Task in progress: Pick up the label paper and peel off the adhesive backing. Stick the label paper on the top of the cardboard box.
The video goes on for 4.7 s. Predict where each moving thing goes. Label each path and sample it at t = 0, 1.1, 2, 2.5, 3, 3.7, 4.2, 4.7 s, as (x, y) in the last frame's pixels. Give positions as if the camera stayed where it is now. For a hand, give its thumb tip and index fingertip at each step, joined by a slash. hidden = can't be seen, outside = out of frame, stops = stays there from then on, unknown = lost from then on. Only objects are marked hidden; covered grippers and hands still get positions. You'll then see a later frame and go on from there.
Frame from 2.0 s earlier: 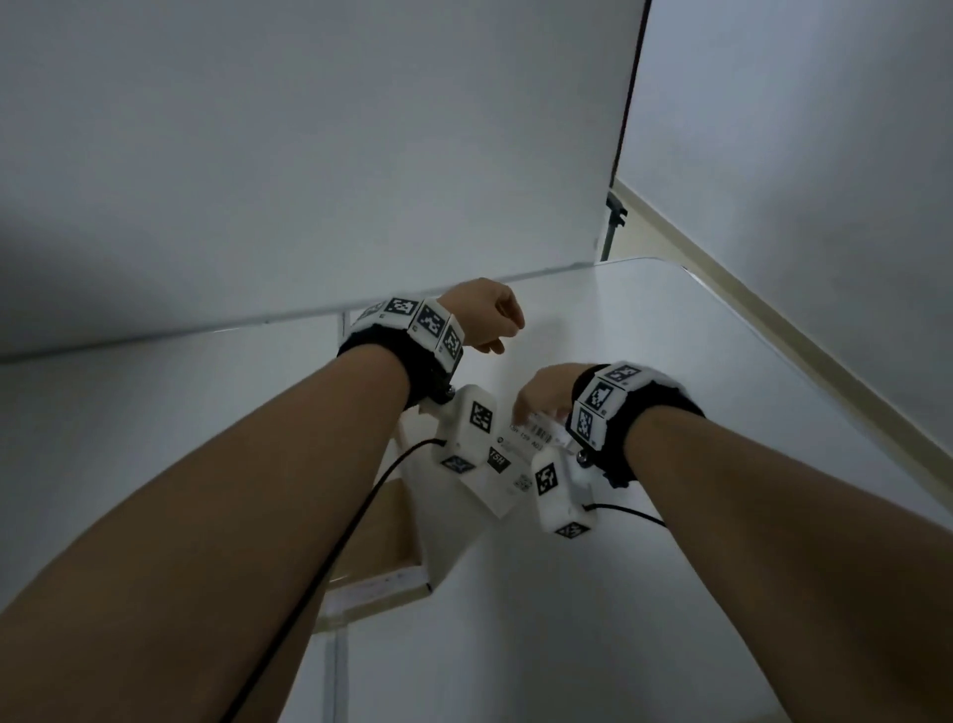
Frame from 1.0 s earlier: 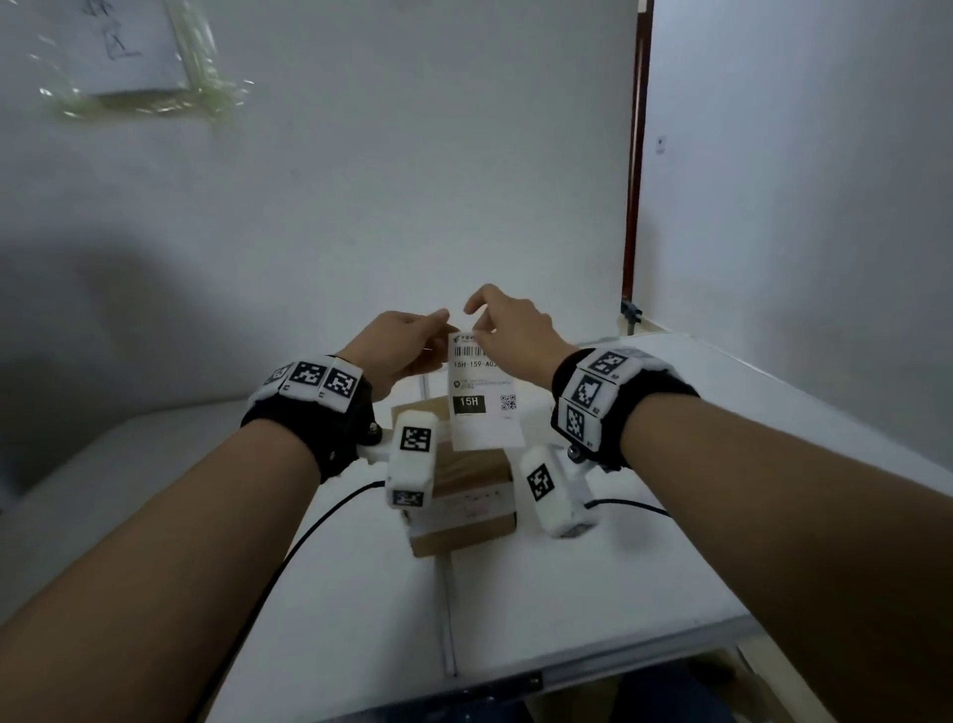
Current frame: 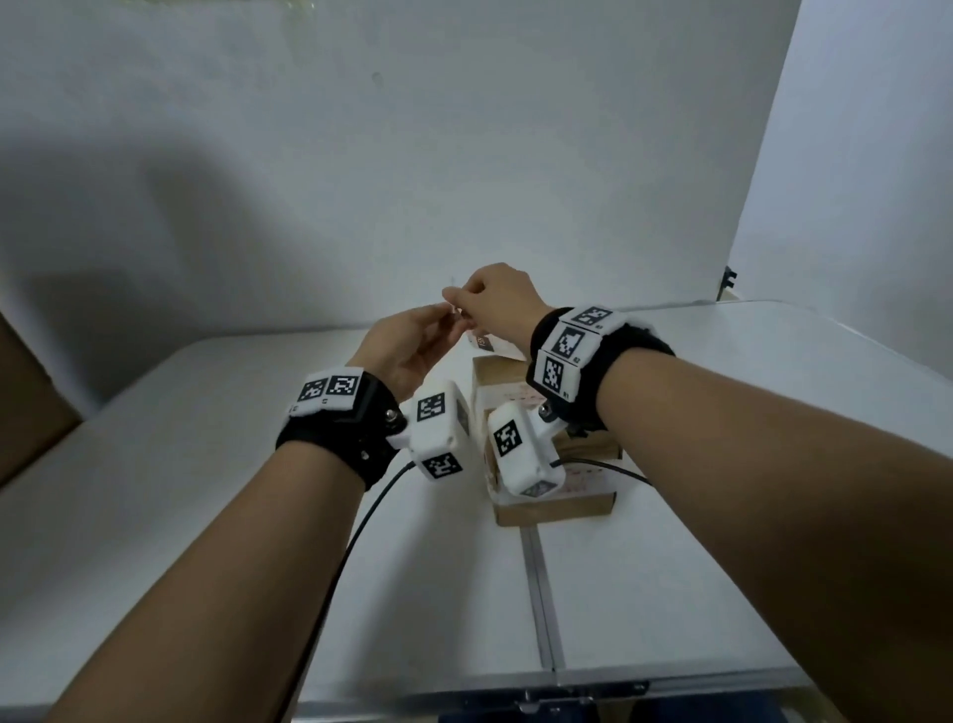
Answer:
white printed shipping label: (479, 334) (474, 343) (494, 345) (506, 343) (521, 330) (544, 316) (536, 323) (559, 365)
translucent white backing sheet: hidden (467, 315) (444, 332) (415, 353) (372, 384) hidden hidden (386, 393)
left hand: (449, 306)/(458, 311) (457, 307)/(452, 317) (420, 325)/(417, 332) (377, 360)/(377, 358) (366, 401)/(345, 406) (530, 310)/(524, 314) (510, 337)/(522, 335) (552, 340)/(548, 347)
right hand: (446, 290)/(459, 314) (477, 323)/(481, 329) (516, 336)/(522, 329) (556, 345)/(553, 335) (574, 342)/(570, 336) (601, 274)/(580, 296) (567, 322)/(543, 314) (578, 362)/(556, 342)

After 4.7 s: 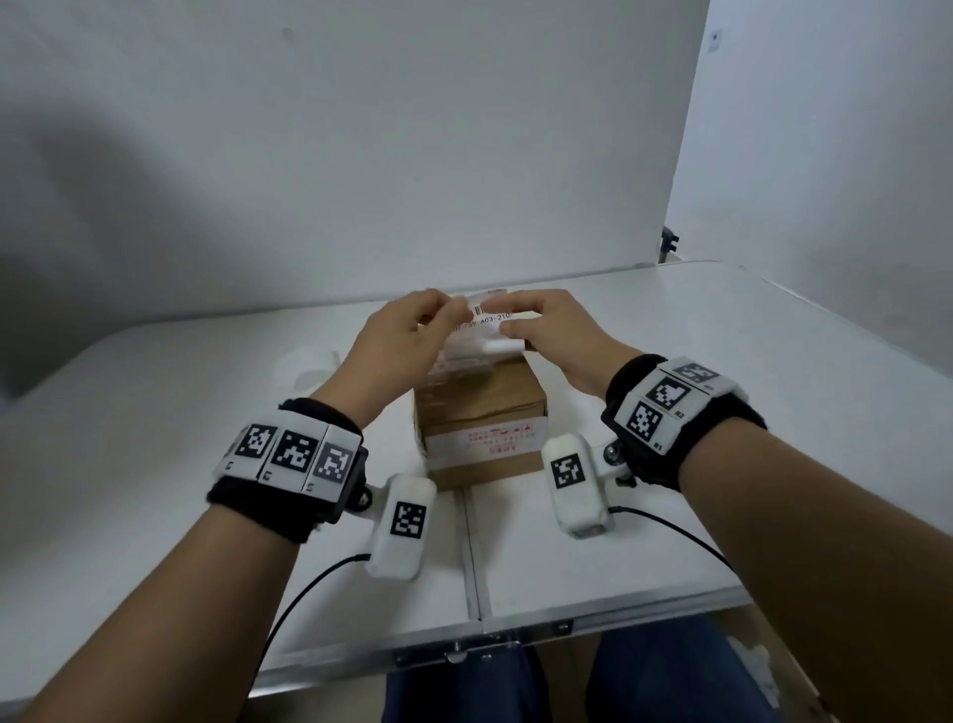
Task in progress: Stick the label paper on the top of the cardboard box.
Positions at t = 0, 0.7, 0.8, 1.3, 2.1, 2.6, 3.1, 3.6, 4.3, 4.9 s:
white printed shipping label: (479, 328) (469, 326) (471, 328) (478, 324) (470, 341) (468, 346) (473, 353) (471, 351) (470, 357) (456, 365)
left hand: (469, 302)/(469, 310) (474, 367)/(472, 348) (472, 361)/(471, 349) (468, 361)/(468, 354) (469, 377)/(476, 372) (479, 384)/(480, 371) (480, 389)/(480, 379) (479, 392)/(480, 376) (439, 359)/(464, 344) (423, 369)/(441, 358)
right hand: (505, 325)/(483, 307) (484, 326)/(469, 301) (486, 327)/(471, 303) (486, 327)/(470, 300) (485, 346)/(472, 325) (488, 342)/(478, 346) (485, 328)/(469, 337) (488, 328)/(479, 320) (495, 325)/(495, 333) (424, 336)/(420, 336)

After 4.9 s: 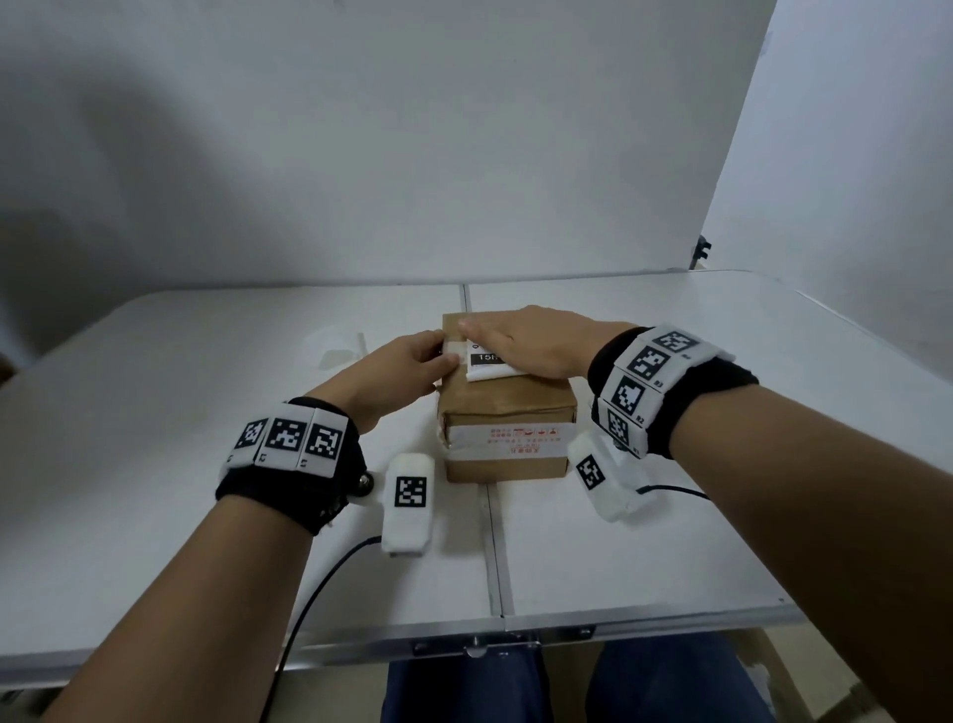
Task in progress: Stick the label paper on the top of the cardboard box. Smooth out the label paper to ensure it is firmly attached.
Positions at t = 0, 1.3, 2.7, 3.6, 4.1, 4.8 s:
white printed shipping label: (490, 355) (503, 330) (512, 335) (510, 331) (513, 334) (515, 342)
left hand: (457, 356)/(474, 346) (466, 335)/(479, 321) (499, 400)/(490, 341) (494, 403)/(477, 339) stops
right hand: (462, 323)/(454, 323) (535, 307)/(513, 319) (540, 357)/(543, 374) (477, 416)/(486, 334) (488, 396)/(479, 369) (529, 394)/(522, 382)

